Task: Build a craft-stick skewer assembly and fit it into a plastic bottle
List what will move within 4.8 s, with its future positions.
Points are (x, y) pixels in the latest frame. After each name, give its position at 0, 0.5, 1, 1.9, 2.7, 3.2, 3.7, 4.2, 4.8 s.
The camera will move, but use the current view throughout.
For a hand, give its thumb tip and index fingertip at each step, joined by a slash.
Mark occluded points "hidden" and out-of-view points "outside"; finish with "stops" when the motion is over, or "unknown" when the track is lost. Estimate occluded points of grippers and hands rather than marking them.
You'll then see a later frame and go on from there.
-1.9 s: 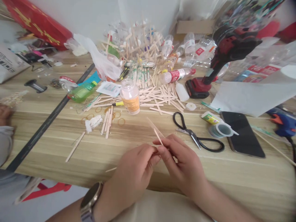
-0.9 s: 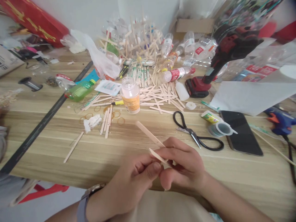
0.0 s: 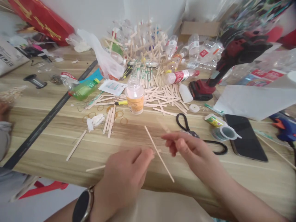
wooden skewer with craft-stick crosspiece: (159, 153) (160, 157) (159, 183) (158, 164) (157, 158) (155, 167) (158, 166) (163, 172) (169, 177)
flat craft stick with a hole: (166, 129) (163, 143) (161, 156) (159, 149) (157, 144) (158, 152) (164, 164) (162, 168) (172, 181)
left hand: (143, 156)/(150, 154) (161, 163)/(167, 176) (163, 174)/(154, 187) (160, 164)/(155, 184) (148, 164)/(154, 170) (154, 167)/(147, 185) (152, 164)/(157, 175) (159, 166)/(161, 180) (169, 174)/(168, 190)
right hand: (174, 139)/(162, 140) (163, 167)/(151, 153) (162, 183)/(150, 181) (159, 175)/(147, 167) (152, 166)/(146, 155) (159, 181)/(147, 166) (170, 163)/(171, 176) (165, 163)/(170, 180) (169, 172)/(174, 186)

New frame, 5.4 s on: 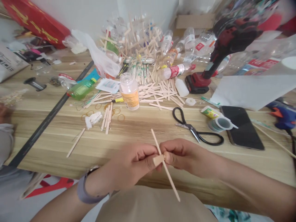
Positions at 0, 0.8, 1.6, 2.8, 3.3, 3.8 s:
wooden skewer with craft-stick crosspiece: (163, 161) (161, 160) (163, 160) (157, 134) (156, 136) (156, 145)
flat craft stick with a hole: (160, 160) (157, 152) (162, 150) (165, 127) (168, 129) (168, 129)
glue bottle with yellow-green label: (211, 113) (211, 113) (211, 113) (211, 113) (208, 113) (203, 113)
left hand: (166, 158)/(161, 175) (162, 154)/(162, 171) (165, 154)/(164, 167) (155, 131)/(153, 142) (152, 137)/(153, 149) (155, 143)/(152, 159)
right hand: (161, 159)/(169, 172) (162, 152)/(165, 166) (159, 159)/(156, 152) (171, 133)/(168, 133) unknown

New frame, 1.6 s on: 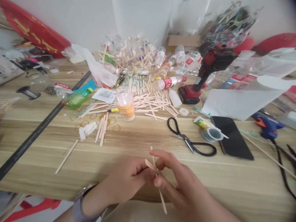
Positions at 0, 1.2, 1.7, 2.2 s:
wooden skewer with craft-stick crosspiece: (157, 175) (151, 146) (150, 150) (150, 159)
flat craft stick with a hole: (154, 168) (159, 140) (162, 142) (162, 142)
glue bottle with yellow-green label: (203, 124) (203, 124) (199, 125) (193, 126)
left hand: (159, 169)/(158, 182) (149, 143)/(147, 155) (146, 151)/(147, 163) (149, 157)/(146, 174)
right hand: (153, 175)/(150, 167) (165, 144)/(162, 144) unknown

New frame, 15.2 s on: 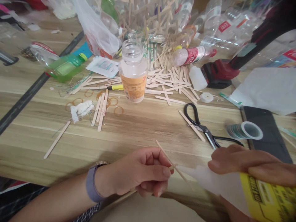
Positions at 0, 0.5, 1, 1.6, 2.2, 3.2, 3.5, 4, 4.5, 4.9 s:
wooden skewer with craft-stick crosspiece: (173, 166) (171, 163) (173, 140) (170, 131) (171, 131) (171, 134) (172, 135) stops
glue bottle with yellow-green label: hidden (249, 186) hidden (247, 120) (253, 122) (242, 128) (241, 129) (248, 127) (246, 129) (243, 129)
left hand: (178, 172)/(165, 171) (176, 167)/(165, 167) (179, 144)/(166, 145) (174, 135)/(164, 136) (175, 136)/(164, 136) (173, 139)/(165, 139) stops

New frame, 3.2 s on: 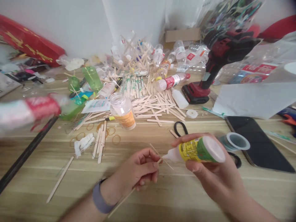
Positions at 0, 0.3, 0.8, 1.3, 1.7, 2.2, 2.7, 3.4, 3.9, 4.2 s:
left hand: (163, 163)/(158, 163) (163, 165)/(158, 164) (163, 165)/(158, 165) (163, 165)/(159, 164) (163, 165)/(159, 165) (164, 165)/(160, 166) (164, 163)/(160, 167) (165, 162)/(160, 168) (165, 162)/(164, 168) (166, 164)/(164, 169)
right hand: (182, 162)/(181, 144) (185, 163)/(182, 145) (189, 160)/(185, 144) (186, 160)/(183, 145) (186, 162)/(182, 146) (187, 165)/(183, 146) (184, 162)/(181, 147) (187, 161)/(185, 147) (187, 161)/(185, 147) (185, 163)/(185, 147)

